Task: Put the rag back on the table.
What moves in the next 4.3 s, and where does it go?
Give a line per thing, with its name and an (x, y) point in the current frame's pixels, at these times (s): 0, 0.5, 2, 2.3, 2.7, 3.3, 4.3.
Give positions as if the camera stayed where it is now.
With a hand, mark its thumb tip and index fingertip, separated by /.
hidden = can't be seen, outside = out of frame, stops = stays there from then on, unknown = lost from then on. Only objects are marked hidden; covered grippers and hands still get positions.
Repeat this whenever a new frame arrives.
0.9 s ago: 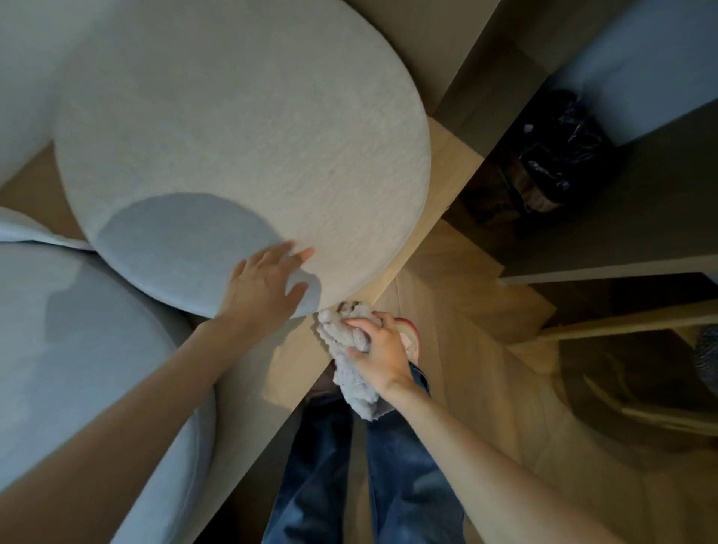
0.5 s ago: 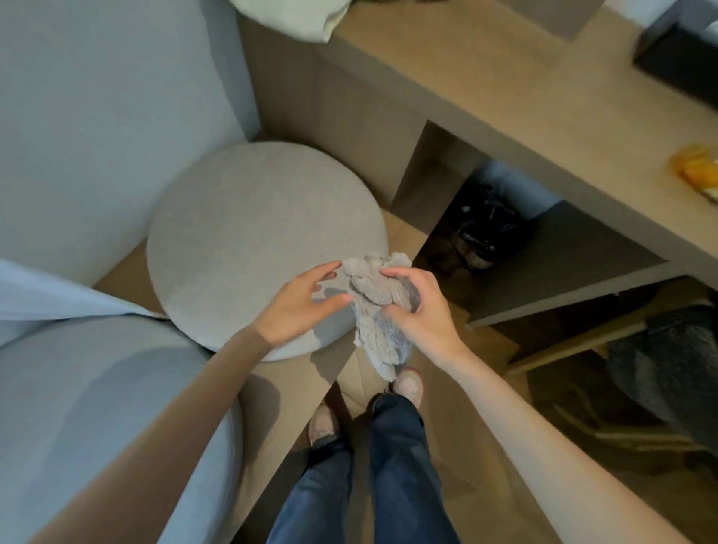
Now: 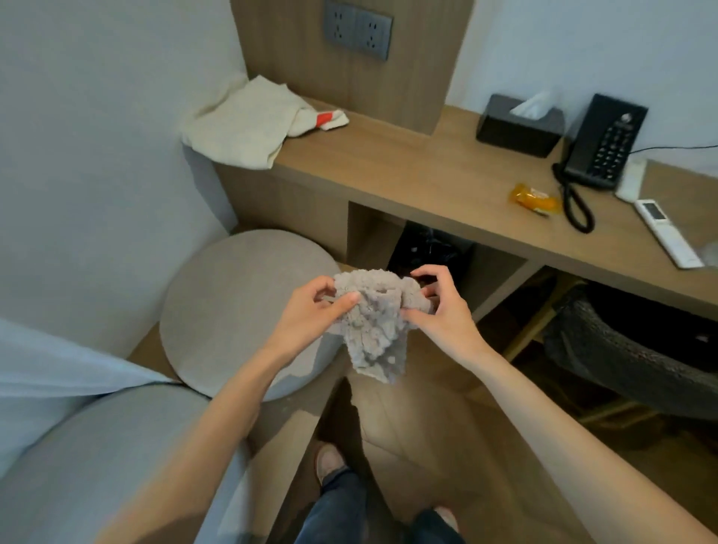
light gray textured rag: (375, 317) (595, 435) outside outside outside outside outside
left hand: (356, 293)/(351, 295) (618, 388)/(597, 389) outside outside outside outside outside
right hand: (394, 308)/(410, 275) (635, 414)/(640, 403) outside outside outside outside outside

